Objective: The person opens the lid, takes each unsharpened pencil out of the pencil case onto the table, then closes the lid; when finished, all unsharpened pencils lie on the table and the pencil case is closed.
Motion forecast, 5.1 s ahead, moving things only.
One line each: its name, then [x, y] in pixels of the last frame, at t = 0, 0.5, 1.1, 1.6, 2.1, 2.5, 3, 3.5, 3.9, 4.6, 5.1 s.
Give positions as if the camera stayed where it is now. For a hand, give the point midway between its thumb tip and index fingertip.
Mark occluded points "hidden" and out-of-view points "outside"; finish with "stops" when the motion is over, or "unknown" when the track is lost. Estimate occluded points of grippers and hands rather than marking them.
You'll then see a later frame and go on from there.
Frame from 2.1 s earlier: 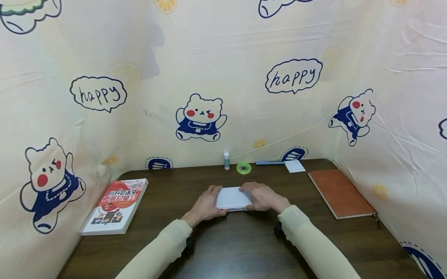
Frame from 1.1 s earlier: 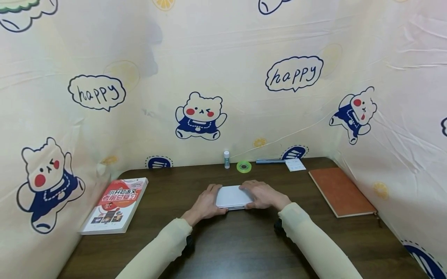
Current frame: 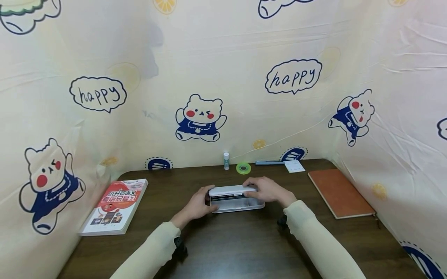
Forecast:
teal pencil: hidden hidden hidden hidden hidden hidden [232, 196] [236, 192] [256, 188] [278, 187] [282, 189]
right hand: [236, 191] [241, 178] [253, 178] [246, 193] [244, 196] [243, 196] [244, 198] [250, 192] [266, 187] [289, 187] [291, 190]

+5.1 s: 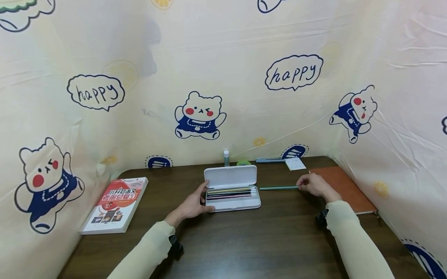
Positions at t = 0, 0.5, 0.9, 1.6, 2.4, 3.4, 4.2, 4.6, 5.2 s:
dark blue striped pencil: hidden hidden hidden hidden hidden [230, 194] [246, 190] [263, 187] [276, 189]
right hand: [292, 188] [291, 188] [281, 184] [257, 187] [242, 194] [242, 196] [259, 188] [274, 186] [288, 188]

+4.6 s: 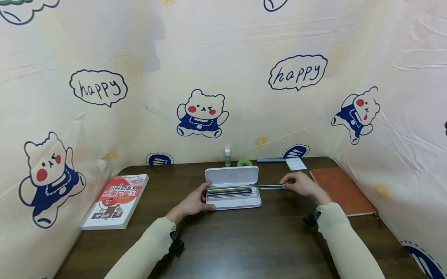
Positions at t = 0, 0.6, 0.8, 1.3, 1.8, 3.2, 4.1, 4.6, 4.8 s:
dark blue striped pencil: [264, 187] [278, 188] [280, 189] stops
right hand: [275, 185] [289, 188] [290, 190] [292, 191] [290, 190] [246, 192] [242, 197] stops

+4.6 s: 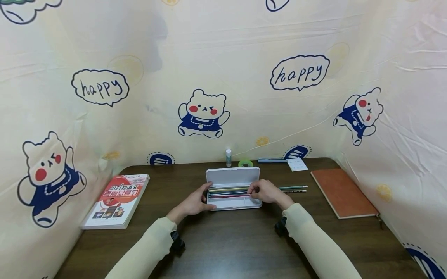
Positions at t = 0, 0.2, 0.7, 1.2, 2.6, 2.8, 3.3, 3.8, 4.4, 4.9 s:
red pencil: [233, 196] [233, 195] [241, 193] [259, 189] [285, 194] [285, 194] [291, 192] stops
right hand: [243, 196] [244, 196] [253, 191] [271, 188] [293, 194] [292, 194] [283, 187] [266, 187] [248, 191] [244, 193]

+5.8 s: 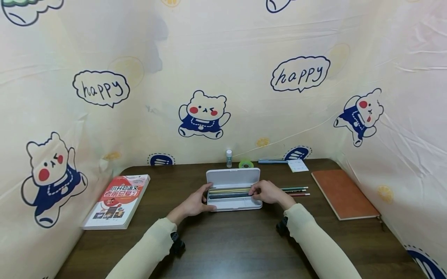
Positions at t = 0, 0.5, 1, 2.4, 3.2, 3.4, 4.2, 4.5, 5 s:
black striped pencil: [233, 196] [235, 196] [248, 195] [289, 199] stops
right hand: [244, 198] [247, 195] [260, 191] [298, 198] [294, 197] [289, 194] [261, 190] [252, 193] [246, 196]

